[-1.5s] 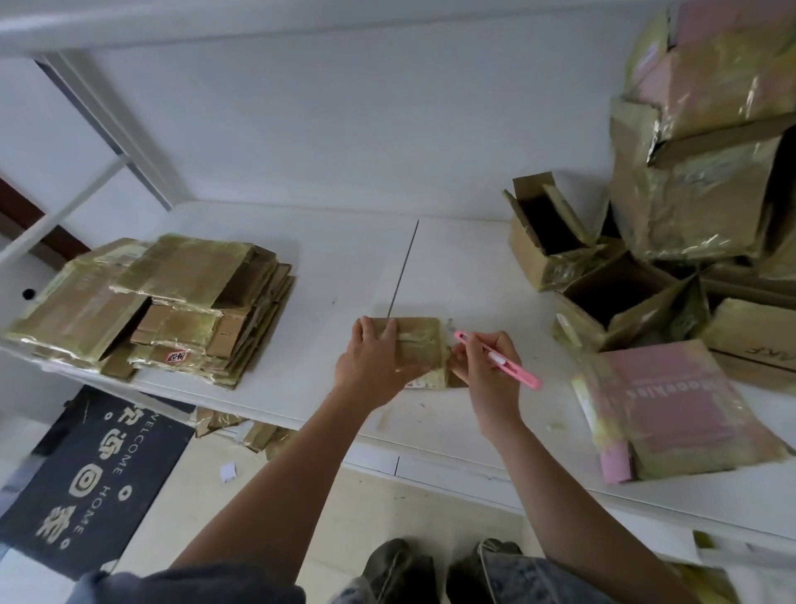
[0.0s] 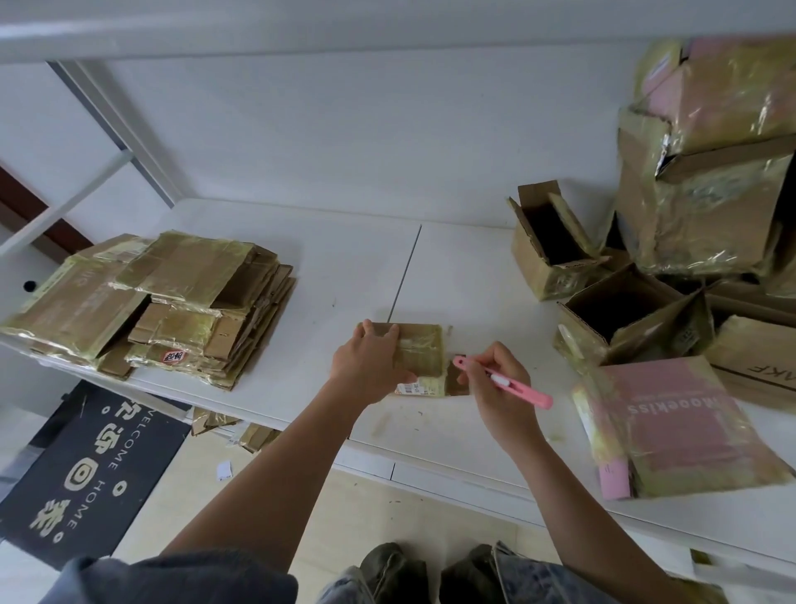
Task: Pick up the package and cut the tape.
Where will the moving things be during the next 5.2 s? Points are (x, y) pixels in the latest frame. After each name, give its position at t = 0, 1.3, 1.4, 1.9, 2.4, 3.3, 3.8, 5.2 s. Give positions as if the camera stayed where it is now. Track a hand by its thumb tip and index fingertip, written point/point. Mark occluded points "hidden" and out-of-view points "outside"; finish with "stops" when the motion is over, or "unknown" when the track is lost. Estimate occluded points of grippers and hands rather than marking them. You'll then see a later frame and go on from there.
small brown taped cardboard box: (413, 359) (413, 360) (412, 360) (396, 371) (412, 381) (398, 366) stops
pink utility knife: (501, 381) (493, 387) (499, 363) (454, 369) (510, 364) (483, 362) (478, 379) (487, 402)
left hand: (414, 372)/(395, 319) (413, 373)/(395, 319) (417, 376)/(395, 324) (389, 379)/(338, 344) (433, 367)/(397, 318) (410, 374)/(415, 328) stops
right hand: (468, 363)/(473, 375) (462, 369)/(472, 383) (469, 341)/(476, 355) (449, 339)/(447, 346) (491, 337)/(492, 340) (460, 340)/(462, 347) (457, 358)/(462, 370) (459, 379)/(462, 388)

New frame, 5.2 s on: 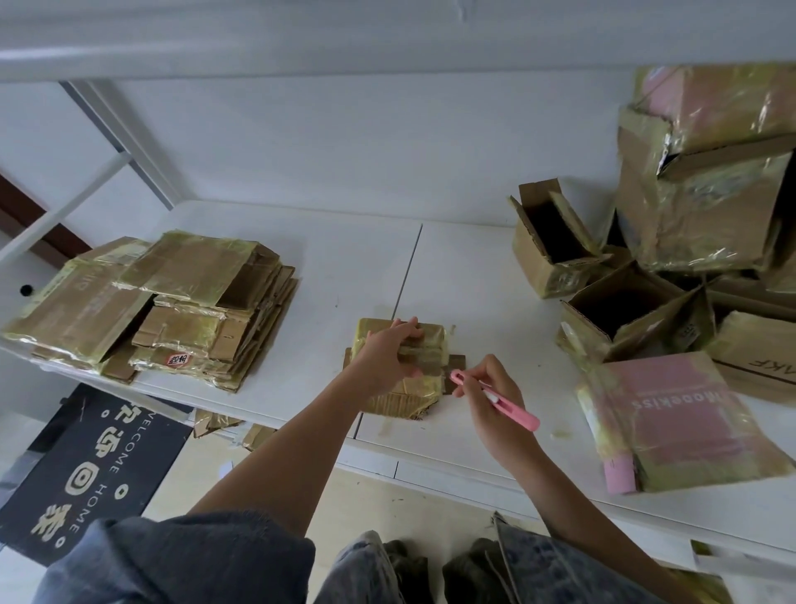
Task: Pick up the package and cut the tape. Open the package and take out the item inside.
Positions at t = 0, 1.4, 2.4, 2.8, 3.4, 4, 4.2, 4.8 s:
small brown taped cardboard box: (402, 366) (371, 368) (352, 373) (355, 372) (353, 372) (361, 366) stops
pink utility knife: (495, 400) (473, 392) (438, 380) stops
left hand: (416, 373)/(419, 324) (346, 374)/(394, 351) (334, 365)/(314, 349) (336, 364)/(315, 349) (333, 365)/(316, 350) (338, 363)/(314, 348) (336, 358)/(306, 346) (356, 348)/(322, 347)
right hand: (465, 378)/(469, 386) (489, 381)/(482, 345) (356, 348)/(371, 336) (364, 335)/(378, 346) (330, 346)/(345, 311) (380, 325)/(386, 312) (378, 363)/(384, 332) (382, 359)/(384, 332)

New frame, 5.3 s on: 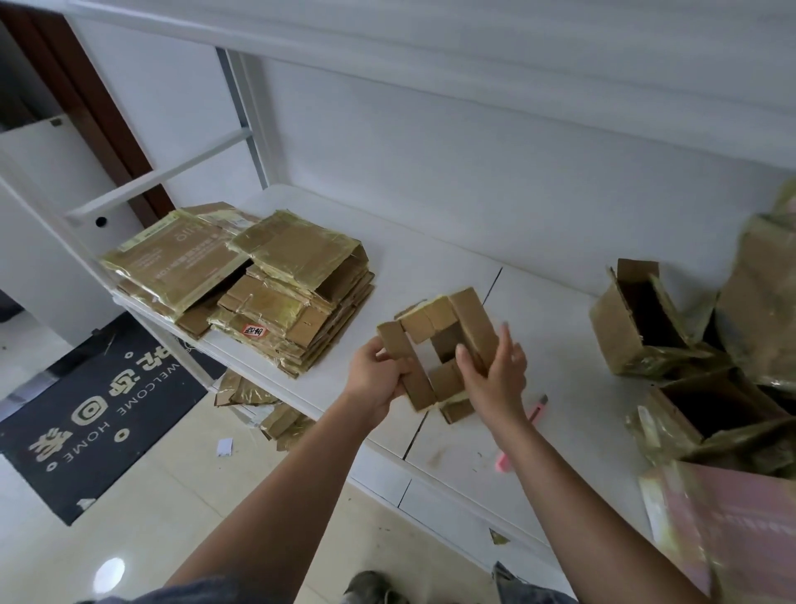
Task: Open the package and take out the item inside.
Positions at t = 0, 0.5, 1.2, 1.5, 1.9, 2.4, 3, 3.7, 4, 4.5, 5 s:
small brown taped cardboard box: (439, 351) (446, 352) (411, 390) (416, 401) (417, 398) (424, 345) (336, 217) (295, 290) (299, 294) (301, 297) (306, 287)
left hand: (409, 365)/(408, 340) (416, 371)/(373, 327) (334, 407)/(360, 387) (381, 417)/(379, 375) (389, 418)/(387, 392) (378, 332)/(373, 327) (282, 238)/(263, 236) (271, 317)/(278, 287) (274, 319)/(289, 275) (287, 285)/(302, 268) (296, 287)/(302, 263)
right hand: (460, 348)/(502, 321) (493, 391)/(502, 318) (467, 418)/(415, 403) (438, 423)/(417, 397) (433, 421)/(432, 381) (448, 371)/(473, 330) (344, 244)/(376, 216) (312, 310)/(328, 284) (311, 311)/(325, 278) (309, 296)/(334, 275) (322, 295)/(330, 280)

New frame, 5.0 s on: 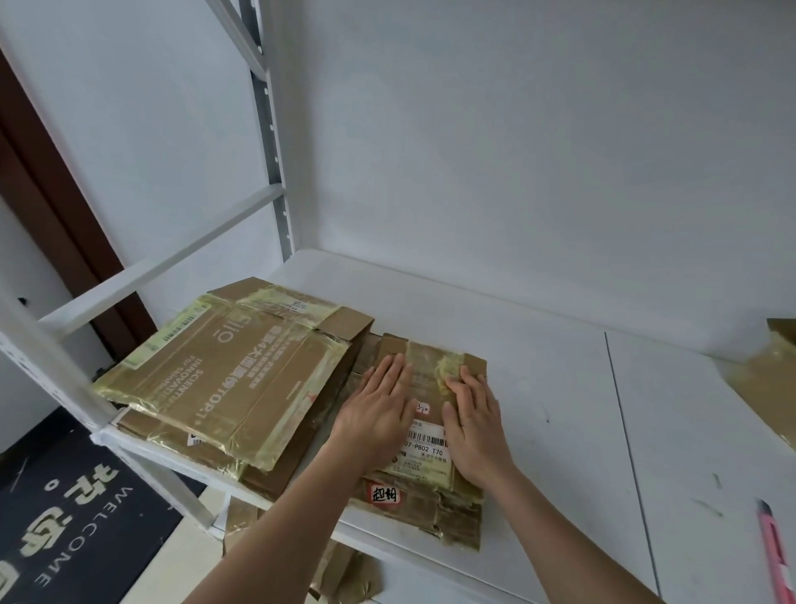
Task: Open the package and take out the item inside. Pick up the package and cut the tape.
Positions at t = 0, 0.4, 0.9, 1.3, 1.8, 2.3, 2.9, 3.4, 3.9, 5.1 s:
pink utility knife: (776, 558) (776, 558) (776, 558) (776, 558) (776, 558) (776, 558) (776, 558) (776, 558) (786, 582) outside
pink taped cardboard box: outside outside outside outside outside outside (591, 438) (621, 442) (640, 465) (605, 522)
left hand: (414, 395)/(407, 358) (420, 393)/(409, 354) (547, 397)/(537, 391) outside outside outside (659, 468)/(651, 476) (668, 418)/(647, 398) outside/(742, 434) (732, 555)/(661, 479)
right hand: (447, 401)/(444, 376) (450, 400)/(450, 369) (610, 411)/(594, 382) outside outside outside (724, 537)/(706, 462) (767, 491)/(785, 485) outside/(751, 540) (760, 554)/(755, 527)

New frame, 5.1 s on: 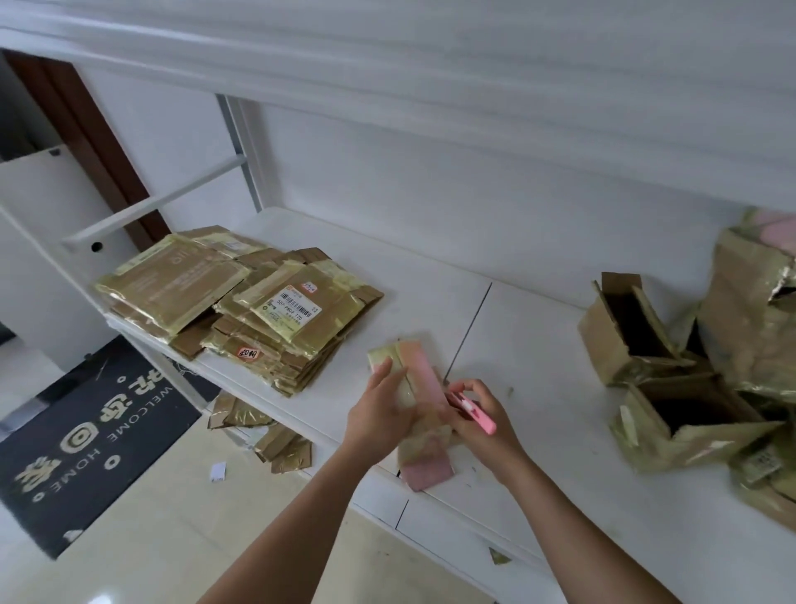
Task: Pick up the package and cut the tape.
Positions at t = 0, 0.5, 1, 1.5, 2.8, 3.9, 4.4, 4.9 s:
pink utility knife: (470, 410) (435, 355) (427, 355) (418, 362) (561, 431) (524, 396) (513, 393) (511, 398)
pink taped cardboard box: (414, 408) (407, 410) (399, 412) (400, 411) (426, 377) (437, 395) stops
left hand: (423, 407)/(406, 363) (413, 408)/(400, 363) (404, 419)/(390, 364) (401, 424)/(390, 374) (446, 396)/(396, 368) (429, 417)/(432, 357) stops
right hand: (435, 406)/(449, 394) (413, 344)/(413, 347) (411, 342)/(417, 356) (400, 355)/(411, 366) (509, 408)/(528, 428) (496, 378)/(497, 386) (491, 376)/(494, 387) (486, 379)/(496, 394)

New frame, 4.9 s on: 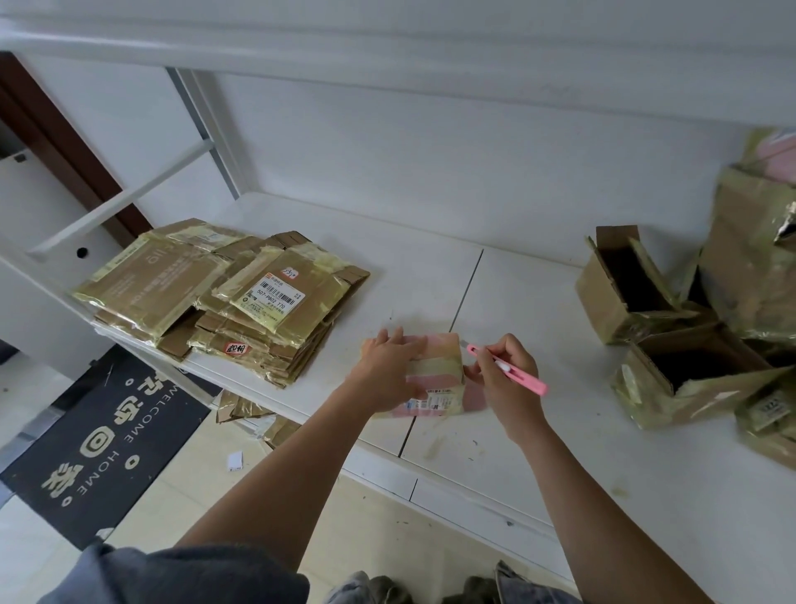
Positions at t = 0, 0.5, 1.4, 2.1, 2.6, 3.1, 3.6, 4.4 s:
pink utility knife: (505, 369) (515, 400) (484, 422) (497, 378) (519, 368) (505, 354) (506, 351) (525, 397)
pink taped cardboard box: (423, 374) (421, 375) (375, 398) (408, 384) (423, 380) (418, 370) stops
left hand: (423, 390)/(425, 333) (425, 390)/(425, 333) (379, 346)/(367, 316) (400, 380)/(352, 352) (421, 370)/(411, 323) (419, 357)/(415, 321) (420, 359)/(415, 322) (422, 380)/(414, 322)
right hand: (480, 351)/(491, 366) (483, 380)/(499, 397) (465, 394)/(468, 407) (481, 349)/(483, 360) (494, 344)/(498, 352) (481, 332)/(483, 341) (483, 336)/(488, 346) (495, 379)/(504, 392)

